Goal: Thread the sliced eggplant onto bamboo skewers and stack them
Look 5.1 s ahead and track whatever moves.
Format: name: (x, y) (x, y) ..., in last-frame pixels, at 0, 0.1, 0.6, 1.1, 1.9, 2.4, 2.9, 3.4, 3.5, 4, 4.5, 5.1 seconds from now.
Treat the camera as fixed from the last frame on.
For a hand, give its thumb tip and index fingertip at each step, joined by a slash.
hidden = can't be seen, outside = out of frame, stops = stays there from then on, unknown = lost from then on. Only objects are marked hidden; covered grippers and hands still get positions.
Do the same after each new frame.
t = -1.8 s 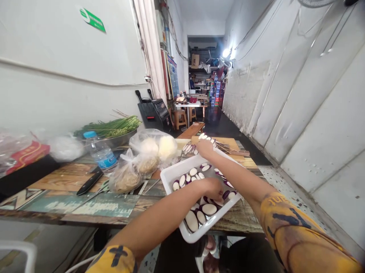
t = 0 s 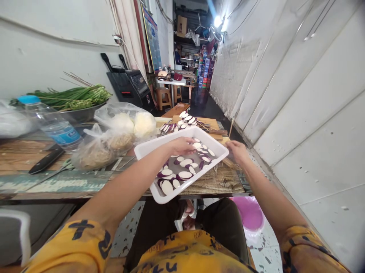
bamboo skewer: (230, 131) (228, 128) (208, 131) (203, 136) (205, 146) (208, 153) (207, 157) (206, 157) (206, 157) (213, 171) (213, 161) (214, 161)
small eggplant slice: (197, 146) (197, 148) (203, 144) (202, 145) (202, 146) (194, 134) (193, 134) (195, 134) (196, 134) (199, 136) (205, 142) (209, 148)
left hand: (198, 149)/(198, 144) (197, 152)/(197, 146) (202, 146)/(203, 141) (201, 143)/(201, 144) (206, 145)/(205, 148) (192, 135)/(193, 134) (192, 134)/(191, 133) (193, 134)/(194, 134) (194, 135)/(194, 134) (197, 137)/(196, 136) (204, 142)/(203, 145) unknown
right hand: (224, 143)/(222, 147) (228, 137)/(226, 141) (202, 145)/(201, 144) (202, 146)/(201, 146) (200, 146)/(203, 146) (210, 163)/(205, 156) (210, 164)/(204, 157) (209, 164)/(205, 157) (210, 164)/(205, 157) (209, 162)/(204, 159) (207, 150)/(204, 154) (210, 156)/(206, 158)

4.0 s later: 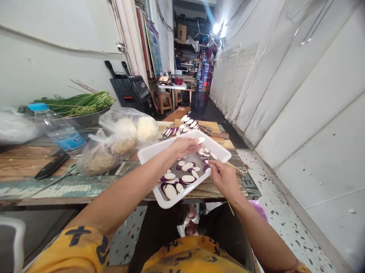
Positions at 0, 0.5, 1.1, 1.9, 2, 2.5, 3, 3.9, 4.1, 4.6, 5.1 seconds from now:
bamboo skewer: (216, 175) (216, 165) (216, 164) (211, 166) (211, 167) (212, 167) (213, 169) (214, 164) stops
small eggplant slice: (201, 140) (207, 146) (212, 152) (206, 160) (206, 160) (207, 160) (208, 159) (209, 150) (207, 149) (208, 153) (208, 153)
long eggplant slice: hidden hidden hidden (198, 138) (198, 139) (200, 139) (201, 140) (208, 140) (205, 140) stops
left hand: (199, 141)/(198, 140) (207, 145)/(206, 149) unknown
right hand: (212, 166)/(206, 163) (210, 153)/(207, 158) (213, 160)/(209, 162) (209, 169)/(204, 169) (209, 169)/(204, 169) (210, 169)/(205, 167) (210, 168)/(205, 165) (212, 158)/(206, 158) (210, 159)/(205, 159) stops

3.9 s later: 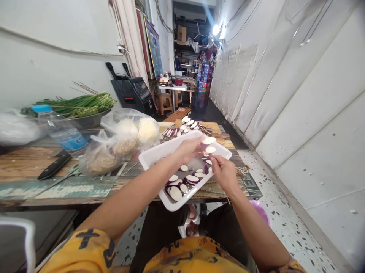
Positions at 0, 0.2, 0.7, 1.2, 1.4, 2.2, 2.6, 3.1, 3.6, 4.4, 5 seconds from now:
bamboo skewer: (216, 164) (213, 162) (214, 164) (213, 163) (213, 163) (213, 166) (217, 164) (219, 167) (219, 167) (216, 158) (218, 152)
small eggplant slice: (210, 150) (208, 149) (210, 153) (209, 153) (210, 155) (209, 157) (215, 159) (217, 162) (217, 162) (214, 152) (215, 147)
left hand: (208, 140)/(207, 144) (209, 145)/(209, 145) (212, 150)/(211, 148) (203, 139)/(204, 138) (204, 141)/(204, 140) (203, 142)/(203, 141) (202, 139)/(204, 138) (204, 140)/(205, 137) (205, 142)/(207, 139) (206, 139)/(209, 137) (199, 144)/(199, 144)
right hand: (213, 158)/(207, 158) (211, 159)/(206, 159) (211, 161)/(206, 164) (212, 161)/(205, 163) (212, 164)/(205, 164) (212, 167)/(208, 168) (217, 167)/(211, 167) (219, 170)/(214, 175) (219, 170)/(214, 174) (216, 160)/(212, 162) (217, 154)/(212, 155)

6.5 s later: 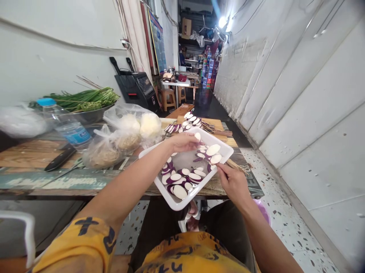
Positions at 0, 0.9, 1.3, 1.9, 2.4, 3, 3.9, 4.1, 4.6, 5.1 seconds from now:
oval eggplant slice: (197, 136) (202, 136) (202, 136) (202, 136) (204, 138) (209, 137) (215, 140) (215, 141) (214, 143) (209, 144)
right hand: (219, 169)/(214, 166) (219, 171)/(213, 169) (219, 170)/(212, 170) (218, 170)/(213, 172) (216, 170)/(211, 173) (215, 161)/(211, 158) (222, 165)/(217, 161) (222, 166)/(218, 161) (221, 168)/(217, 164) (217, 168)/(212, 164)

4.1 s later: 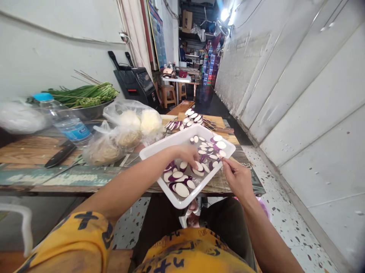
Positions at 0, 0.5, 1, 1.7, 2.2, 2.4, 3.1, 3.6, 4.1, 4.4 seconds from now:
oval eggplant slice: (217, 138) (216, 140) (211, 141) (213, 140) (214, 142) (213, 142) stops
oval eggplant slice: hidden hidden hidden (196, 140) (203, 143) (204, 135) (205, 131) stops
left hand: (198, 170)/(196, 165) (195, 148)/(194, 147) (204, 153)/(201, 144) (206, 152)/(203, 151) (204, 142)/(202, 141) (202, 135)/(202, 135) (202, 132)/(201, 132) stops
right hand: (224, 163)/(220, 159) (224, 165)/(219, 162) (219, 166)/(214, 162) (221, 164)/(216, 162) (222, 165)/(217, 163) stops

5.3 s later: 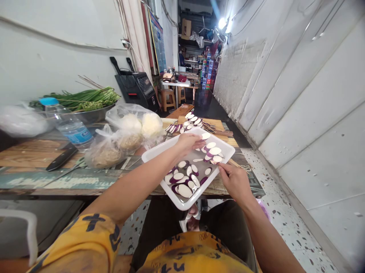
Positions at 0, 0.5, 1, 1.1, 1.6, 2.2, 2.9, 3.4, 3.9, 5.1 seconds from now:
bamboo skewer: (218, 162) (216, 161) (216, 160) (216, 161) (216, 156) (215, 150) stops
small eggplant slice: (217, 159) (215, 157) (214, 157) (214, 156) (214, 151) (213, 145) stops
long eggplant slice: (215, 151) (213, 149) (212, 149) (212, 148) (212, 143) (212, 136) stops
oval eggplant slice: (210, 145) (209, 143) (208, 143) (208, 142) (208, 136) (210, 129) (209, 131) stops
oval eggplant slice: (205, 136) (206, 136) (205, 138) (205, 138) (204, 130) (207, 123) (206, 125) (204, 125) (202, 125) (205, 128)
left hand: (204, 137)/(202, 137) (203, 135)/(203, 136) (203, 138)/(204, 137) (203, 139)/(205, 137) (202, 127)/(205, 129) (214, 140)/(216, 143) (216, 139)/(216, 144) (210, 132)/(211, 136) (205, 128)/(207, 132) (212, 136)/(213, 140)
right hand: (221, 167)/(216, 168) (218, 165)/(213, 166) (217, 166)/(213, 166) (217, 165)/(213, 165) (220, 165)/(215, 160) (218, 158)/(212, 155) (217, 155)/(212, 156) stops

